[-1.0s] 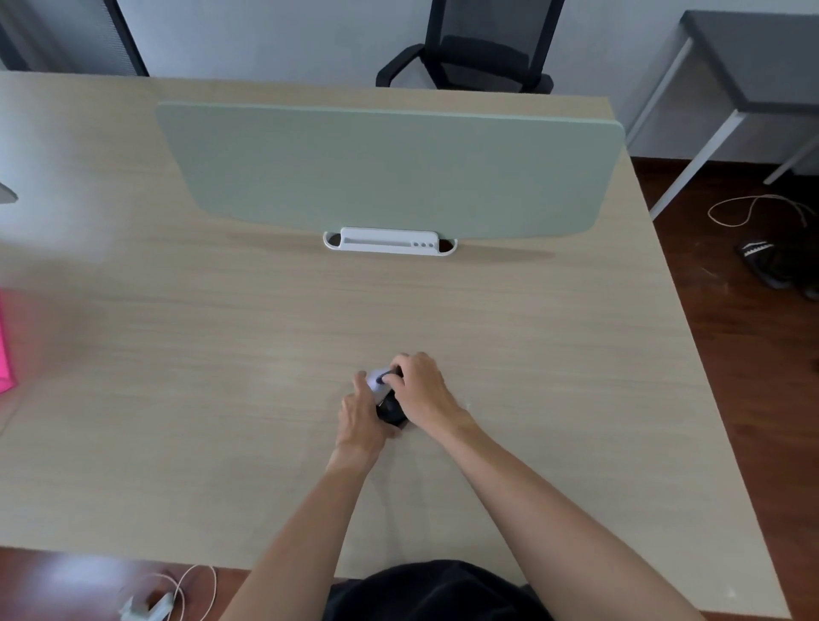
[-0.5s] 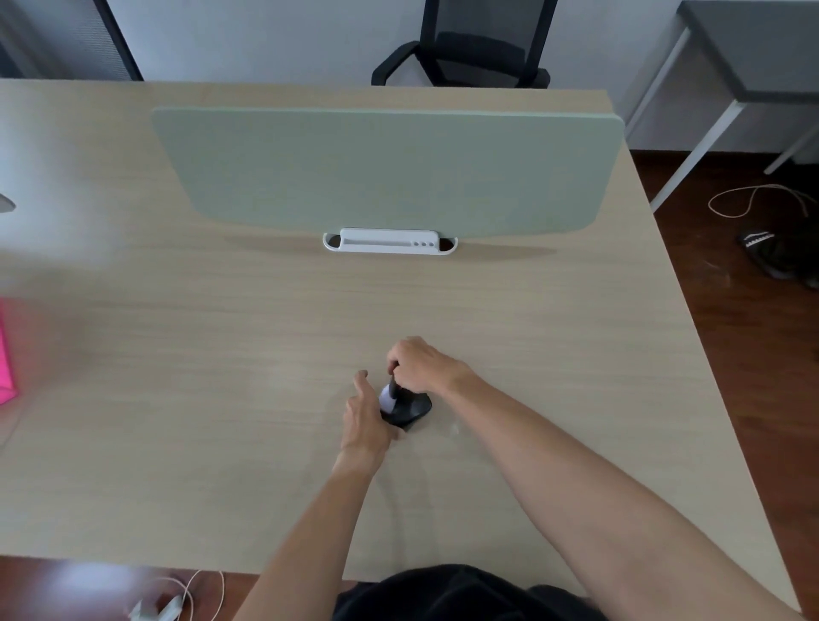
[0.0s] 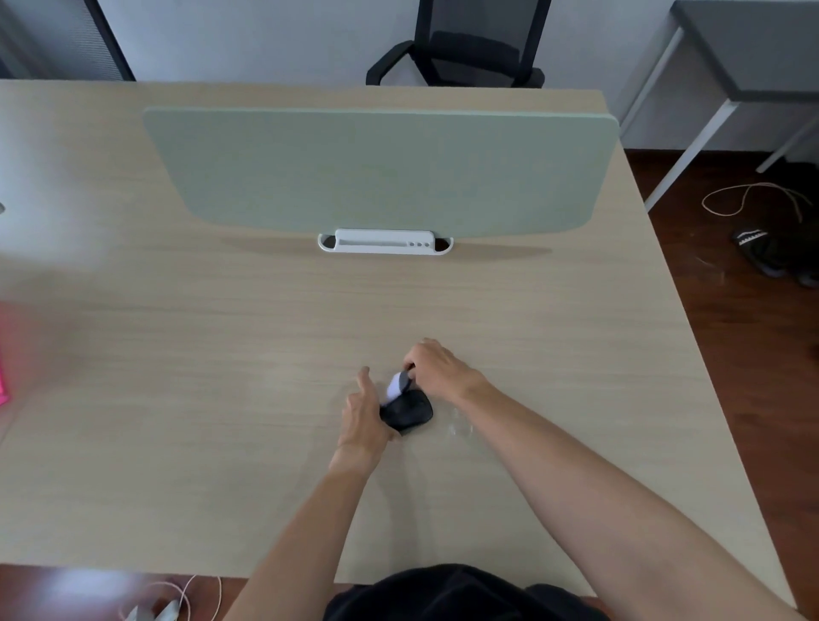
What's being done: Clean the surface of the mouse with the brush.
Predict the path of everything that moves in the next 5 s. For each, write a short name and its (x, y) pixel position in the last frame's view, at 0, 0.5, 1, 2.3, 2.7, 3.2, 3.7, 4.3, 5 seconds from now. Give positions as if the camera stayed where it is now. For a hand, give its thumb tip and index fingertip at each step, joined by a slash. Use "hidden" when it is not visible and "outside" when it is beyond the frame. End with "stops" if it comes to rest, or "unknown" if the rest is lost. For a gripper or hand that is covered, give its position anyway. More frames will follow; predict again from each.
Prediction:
small black brush with pale bristles: (402, 380) (430, 384) (432, 393) (420, 405) (429, 398) (424, 401) (414, 420) (412, 420) (447, 388)
left hand: (394, 438)/(366, 370) (384, 434)/(385, 409) (395, 427)/(383, 404) (394, 443)/(398, 387) (388, 425)/(399, 380) (404, 421)/(385, 402) (375, 418)/(379, 397) stops
right hand: (420, 373)/(419, 379) (445, 395)/(441, 403) (452, 396)/(453, 415) (430, 421)/(437, 438) (440, 409)/(460, 431) (435, 414)/(426, 422) (439, 426)/(419, 408) (435, 420)/(412, 415) (471, 397)/(453, 384)

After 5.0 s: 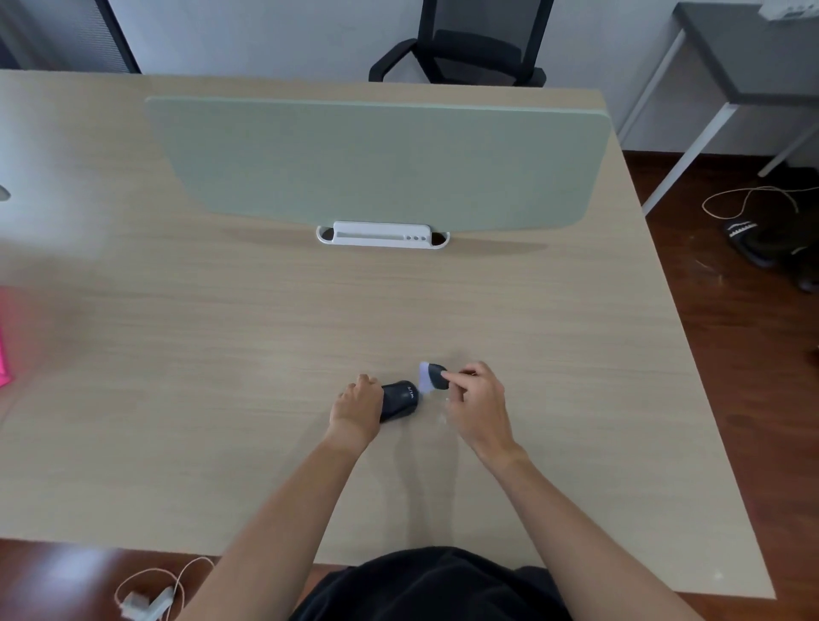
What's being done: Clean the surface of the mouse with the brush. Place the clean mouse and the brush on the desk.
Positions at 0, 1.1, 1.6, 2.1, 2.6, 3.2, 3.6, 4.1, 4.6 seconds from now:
black computer mouse: (397, 401) (380, 408) (378, 405) (384, 405) (389, 399) (386, 398) (390, 396) stops
small black brush with pale bristles: (438, 376) (406, 386) (408, 388) (403, 392) (413, 407) (444, 385) (404, 392) (433, 399) (448, 400)
left hand: (364, 410)/(370, 389) (382, 431)/(362, 376) (391, 433)/(347, 380) (386, 431)/(357, 384) (383, 428)/(361, 376) (391, 425)/(361, 380) (410, 419)/(381, 392) stops
right hand: (461, 385)/(444, 373) (419, 387)/(422, 402) (413, 388)/(429, 406) (410, 387)/(420, 402) (432, 409)/(439, 417) (464, 385)/(459, 395) (411, 401)/(419, 412) (444, 408)/(449, 412) (443, 415)/(443, 427)

